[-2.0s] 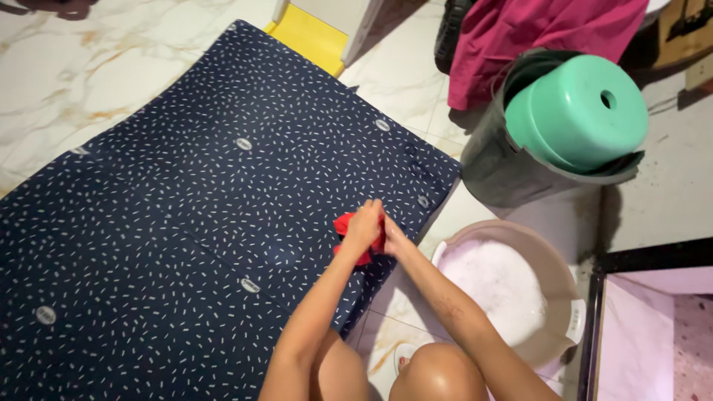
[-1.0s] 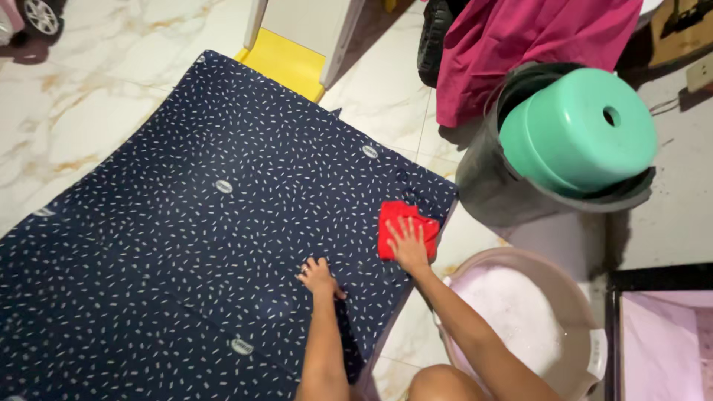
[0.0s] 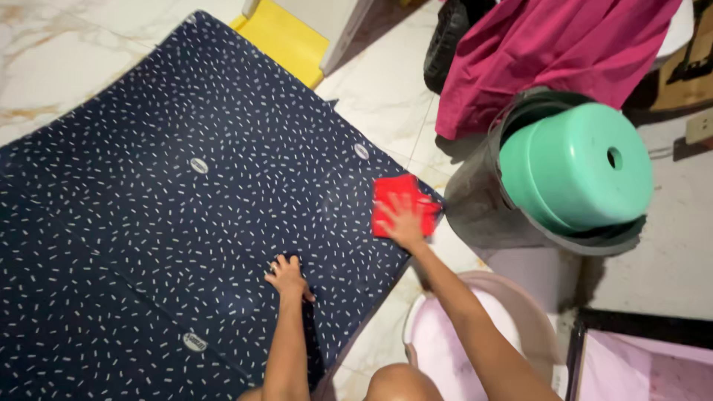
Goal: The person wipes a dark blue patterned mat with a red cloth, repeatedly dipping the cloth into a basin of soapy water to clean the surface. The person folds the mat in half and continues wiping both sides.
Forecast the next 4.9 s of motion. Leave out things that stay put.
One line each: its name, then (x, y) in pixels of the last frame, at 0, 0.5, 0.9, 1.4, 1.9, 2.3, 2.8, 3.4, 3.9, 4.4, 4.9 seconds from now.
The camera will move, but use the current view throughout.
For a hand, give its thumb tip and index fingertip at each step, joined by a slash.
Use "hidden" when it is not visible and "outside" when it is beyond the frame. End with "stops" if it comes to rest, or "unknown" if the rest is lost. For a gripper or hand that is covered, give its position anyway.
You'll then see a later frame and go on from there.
red cloth: (403, 207) (366, 216) (376, 216) (283, 326) (290, 307) (369, 232) (227, 278) (217, 282) (190, 277) (212, 288) (224, 300)
left hand: (310, 301)/(294, 262) (310, 293)/(296, 261) (266, 290)/(264, 267) (189, 297)/(172, 280) (209, 302)/(172, 278) (192, 304)/(164, 292) (177, 290)/(149, 281) (183, 298)/(160, 285) (176, 296)/(161, 289) stops
right hand: (375, 223)/(374, 201) (340, 224)/(345, 203) (352, 227)/(355, 210) (285, 356)/(265, 340) (270, 328)/(265, 307) (344, 240)/(348, 216) (221, 304)/(206, 288) (198, 311)/(190, 288) (180, 304)/(164, 285) (207, 316)/(188, 300) (222, 327)/(203, 312)

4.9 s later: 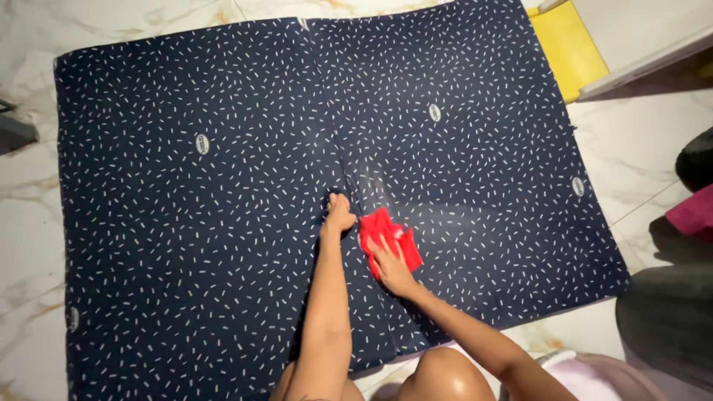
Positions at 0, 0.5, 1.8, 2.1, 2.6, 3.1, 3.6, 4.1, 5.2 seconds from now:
red cloth: (388, 243) (398, 187) (503, 170) (488, 183) (428, 170) (401, 237) (355, 199) (366, 297) (399, 209)
left hand: (352, 212)/(348, 200) (346, 217)/(336, 201) (436, 255)/(444, 219) (434, 262)/(441, 222) (444, 263)/(447, 223) (342, 196)/(333, 194) (331, 180)/(324, 181) (353, 210)/(327, 198) (367, 215)/(353, 189)
right hand: (374, 262)/(368, 240) (378, 205)/(378, 186) (470, 168)/(486, 152) (458, 201)/(464, 179) (398, 185)/(407, 163) (379, 255)/(380, 234) (332, 217)/(330, 199) (361, 326)/(346, 306) (377, 226)/(375, 204)

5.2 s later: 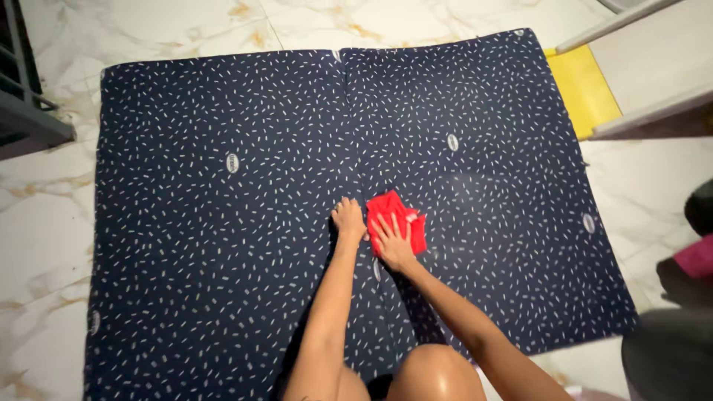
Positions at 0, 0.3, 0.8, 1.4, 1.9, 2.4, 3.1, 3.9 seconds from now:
red cloth: (396, 224) (372, 168) (541, 165) (472, 175) (467, 169) (383, 170) (268, 173) (547, 179)
left hand: (365, 229)/(352, 204) (348, 214)/(333, 205) (348, 205)/(338, 196) (361, 218)/(344, 207) (360, 212)/(346, 202) (321, 197)/(315, 186) (277, 230)/(241, 211) (385, 197)/(371, 174)
right hand: (374, 240)/(372, 218) (352, 184)/(350, 164) (517, 161)/(525, 144) (448, 191)/(451, 173) (442, 168)/(457, 151) (354, 176)/(356, 161) (253, 196)/(238, 177) (519, 165)/(536, 152)

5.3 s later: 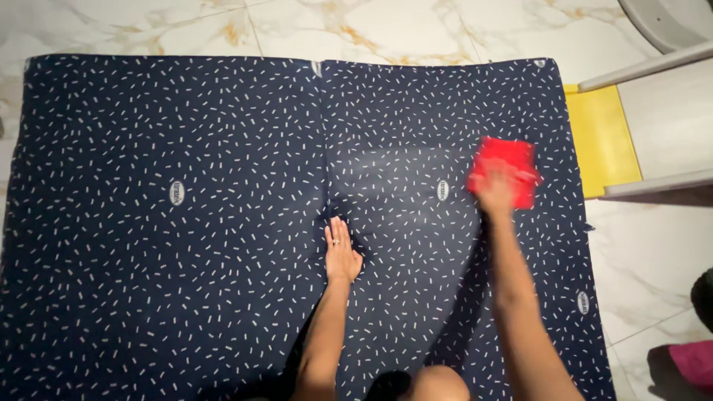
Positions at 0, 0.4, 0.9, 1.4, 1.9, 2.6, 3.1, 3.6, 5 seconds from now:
red cloth: (504, 173) (389, 181) (565, 228) (430, 132) (484, 148) (337, 90) (477, 108) (411, 189) (535, 194)
left hand: (353, 249)/(340, 220) (355, 247)/(341, 220) (371, 255)/(344, 221) (364, 253)/(337, 223) (367, 249)/(339, 218) (368, 242)/(342, 214) (365, 228)/(341, 193) (352, 203)/(333, 166) (343, 194)/(336, 147)
right hand: (472, 171)/(485, 151) (356, 201)/(362, 180) (540, 204)/(569, 199) (400, 128)/(416, 119) (450, 140)/(470, 126) (314, 103)/(314, 83) (443, 109)/(458, 91) (381, 206)/(386, 184) (517, 184)/(533, 176)

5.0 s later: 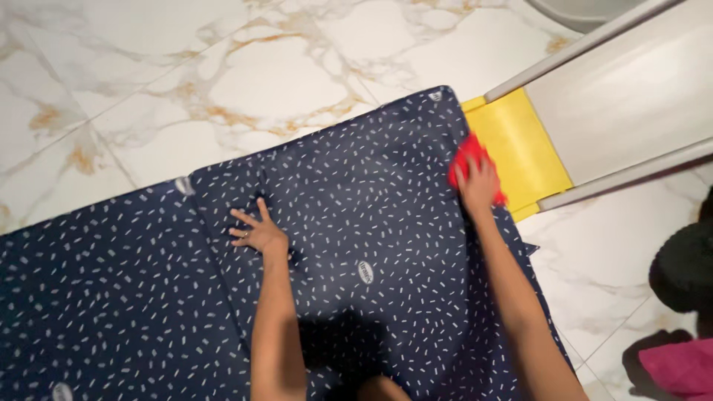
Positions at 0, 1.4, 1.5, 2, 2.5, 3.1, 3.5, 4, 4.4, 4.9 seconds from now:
red cloth: (476, 169) (456, 249) (476, 252) (394, 206) (489, 265) (327, 350) (534, 311) (324, 371) (539, 317) outside
left hand: (282, 240)/(254, 196) (279, 293)/(261, 260) (277, 301)/(259, 263) (277, 318)/(261, 268) (270, 322)/(255, 268) (268, 320)/(252, 267) (269, 322)/(253, 268) (262, 322)/(251, 271) (263, 323)/(250, 272) (341, 309)/(337, 287)
right hand: (454, 165)/(468, 151) (422, 266)/(425, 245) (436, 259)/(445, 236) (360, 213)/(379, 193) (448, 261)/(457, 244) (322, 378)/(311, 357) (489, 294)/(512, 277) (319, 400)/(310, 375) (500, 304)/(523, 288) outside

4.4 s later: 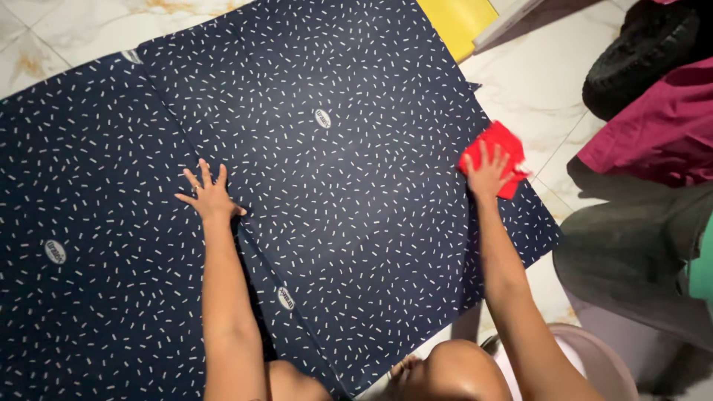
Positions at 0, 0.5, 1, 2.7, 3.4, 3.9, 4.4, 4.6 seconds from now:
red cloth: (494, 159) (339, 286) (513, 210) (361, 311) (330, 189) (303, 224) (337, 296) (313, 328)
left hand: (243, 215)/(222, 166) (317, 197)/(309, 173) (349, 237)/(334, 187) (310, 308)/(291, 269) (300, 309)/(278, 270) (291, 302)/(274, 269) (295, 306)/(280, 271) (268, 294)/(270, 274)
right hand: (458, 157)/(476, 140) (325, 312)/(318, 290) (471, 210)/(493, 190) (353, 332)/(344, 306) (309, 204)/(304, 183) (291, 244)/(285, 226) (335, 318)/(327, 295) (310, 357)/(294, 333)

